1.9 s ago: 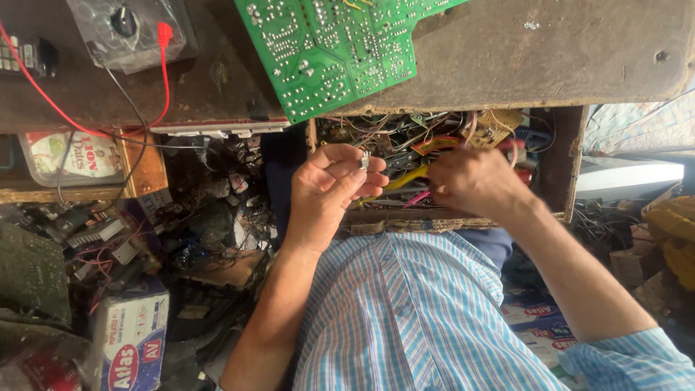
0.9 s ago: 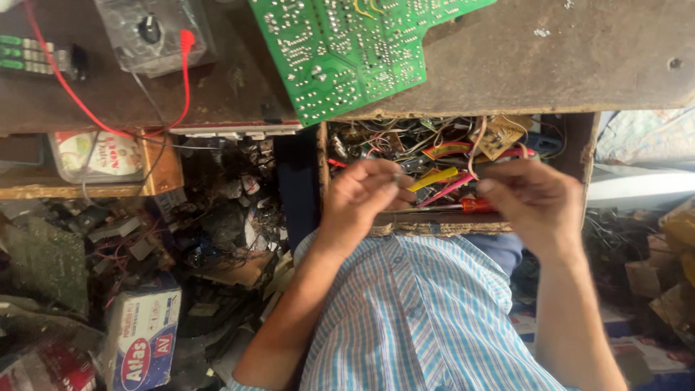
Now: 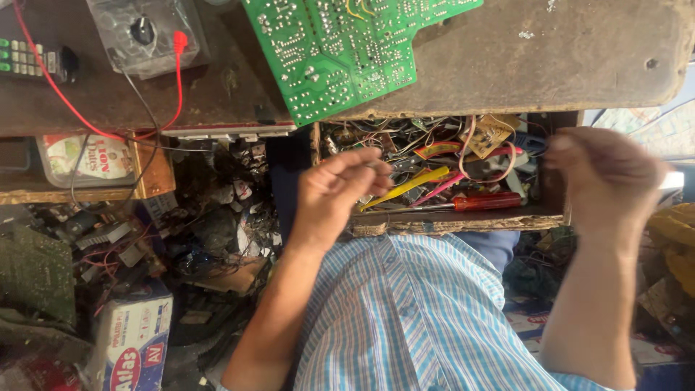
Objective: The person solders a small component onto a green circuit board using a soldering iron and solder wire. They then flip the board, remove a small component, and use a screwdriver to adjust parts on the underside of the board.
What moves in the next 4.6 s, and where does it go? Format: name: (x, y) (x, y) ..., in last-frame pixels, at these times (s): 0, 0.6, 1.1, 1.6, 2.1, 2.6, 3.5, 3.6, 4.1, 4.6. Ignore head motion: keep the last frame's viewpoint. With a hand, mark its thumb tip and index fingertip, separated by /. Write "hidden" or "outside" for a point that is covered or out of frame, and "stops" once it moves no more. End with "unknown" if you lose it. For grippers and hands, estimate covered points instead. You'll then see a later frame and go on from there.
small metal-tabbed electronic component: (382, 165) (324, 155) (331, 155) hidden hidden hidden hidden hidden hidden (400, 158)
grey folding knife: hidden hidden hidden hidden (510, 183) (449, 171) (459, 139) (462, 137) (457, 200) (461, 154)
thin wire scrap: (549, 143) (609, 155) hidden hidden hidden hidden hidden hidden hidden hidden
left hand: (369, 174)/(376, 155) (320, 160)/(327, 143) (331, 162)/(337, 145) (374, 142)/(388, 158) (375, 160)/(375, 176) (410, 162)/(412, 163) (401, 161)/(403, 161) (408, 163)/(412, 161) (425, 174)/(426, 168) (377, 131)/(396, 127)
right hand: (559, 140)/(565, 132) (624, 142)/(633, 144) (511, 188)/(527, 189) (501, 182)/(517, 179) (505, 192)/(520, 189) (456, 177)/(451, 167) (486, 137)/(483, 136) (495, 137)/(489, 133) (467, 188)/(425, 199) (422, 166)/(433, 149)

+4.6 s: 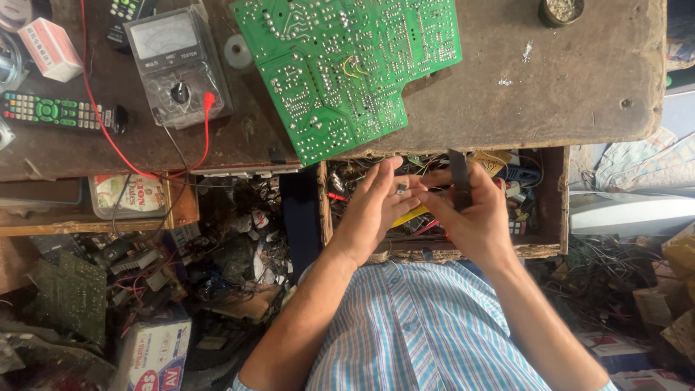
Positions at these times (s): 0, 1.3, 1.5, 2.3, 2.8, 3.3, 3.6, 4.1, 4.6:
small metal-tabbed electronic component: (403, 189) (415, 184) (418, 185) (422, 187) (427, 195) (423, 190) (421, 187) (419, 188) (415, 192)
grey folding knife: (460, 185) (454, 205) (454, 200) (464, 191) (464, 185) (465, 184) (463, 194) (449, 200) (449, 201)
left hand: (380, 165)/(400, 160) (414, 187)/(417, 176) (414, 188)/(419, 181) (419, 192)/(426, 186) (426, 201)/(428, 182) (427, 199)/(436, 187) (416, 190)/(428, 184) (417, 193)/(426, 188) (414, 195)/(422, 197)
right hand: (424, 197)/(433, 181) (445, 200)/(449, 195) (444, 195)/(446, 185) (450, 187)/(455, 182) (438, 188)/(446, 181) (439, 190)/(447, 180) (466, 184)/(462, 184) (437, 193)/(440, 190) (441, 191)/(444, 189)

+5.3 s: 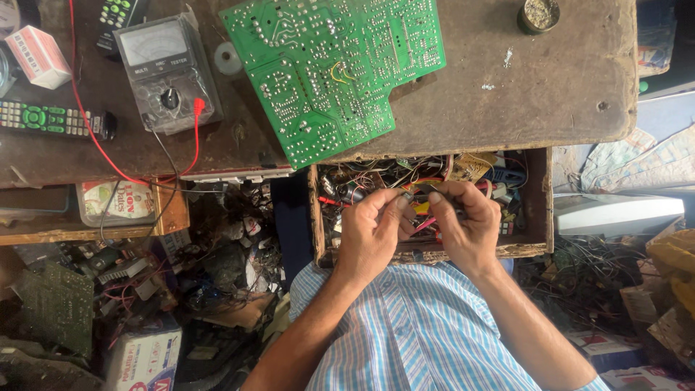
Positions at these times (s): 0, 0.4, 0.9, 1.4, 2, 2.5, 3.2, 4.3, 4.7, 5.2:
small metal-tabbed electronic component: (407, 197) (407, 196) (406, 194) (392, 194) (364, 186) (356, 195) (336, 225) (344, 216) (360, 204) (384, 160)
grey folding knife: (445, 200) (444, 201) (446, 201) (561, 86) (577, 97) stops
wooden tool drawer: (432, 206) (432, 206) (432, 206) (432, 206) (431, 206) (432, 169) hidden hidden hidden hidden
yellow soldering iron: hidden hidden hidden hidden hidden hidden (427, 160) (529, 78) (555, 114) (510, 197)
left hand: (405, 197)/(413, 196) (406, 198)/(413, 196) (403, 197)/(411, 198) (389, 202)/(395, 196) (359, 192)/(362, 188) (353, 200)/(352, 195) (338, 234)/(333, 221) (345, 221)/(342, 209) (359, 210)/(356, 197) (378, 167)/(382, 160)
right hand: (435, 195)/(435, 193) (432, 192)/(432, 190) (432, 190)/(436, 189) (549, 80)/(555, 81) (445, 277)/(448, 271) (436, 187)/(443, 189) (402, 148)/(405, 159) (540, 87)/(511, 89) (563, 168)/(573, 121) (514, 240)/(525, 209)

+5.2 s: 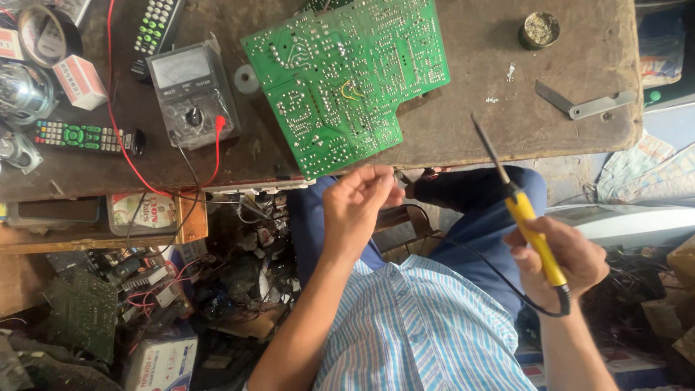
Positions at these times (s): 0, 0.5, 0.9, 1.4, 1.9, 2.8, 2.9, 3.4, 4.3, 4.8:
yellow soldering iron: (519, 206) (475, 237) (470, 237) (465, 235) (464, 236) (464, 235) stops
left hand: (388, 178)/(392, 172) (398, 171)/(395, 163) stops
right hand: (524, 249)/(535, 218) (492, 256)/(491, 247) (480, 256)/(492, 243) (476, 253)/(485, 240) (476, 254)/(482, 242) (476, 254)/(483, 240) (476, 254)/(483, 240) stops

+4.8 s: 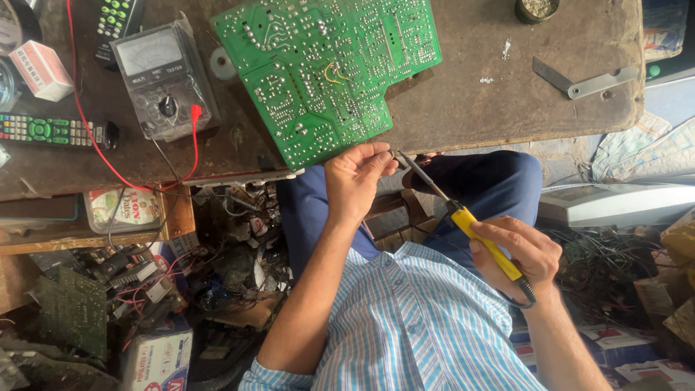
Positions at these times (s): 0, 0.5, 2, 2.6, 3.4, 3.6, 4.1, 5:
yellow soldering iron: (463, 218) (470, 218) (492, 213) (481, 223) (470, 220) stops
left hand: (387, 154)/(388, 147) (387, 153)/(388, 145) (394, 150)/(396, 143) (391, 147)/(391, 133) (397, 146)/(399, 134) stops
right hand: (475, 238)/(478, 223) (483, 236)/(483, 222) (503, 231)/(511, 220) (494, 240)/(500, 227) (484, 238)/(487, 224) stops

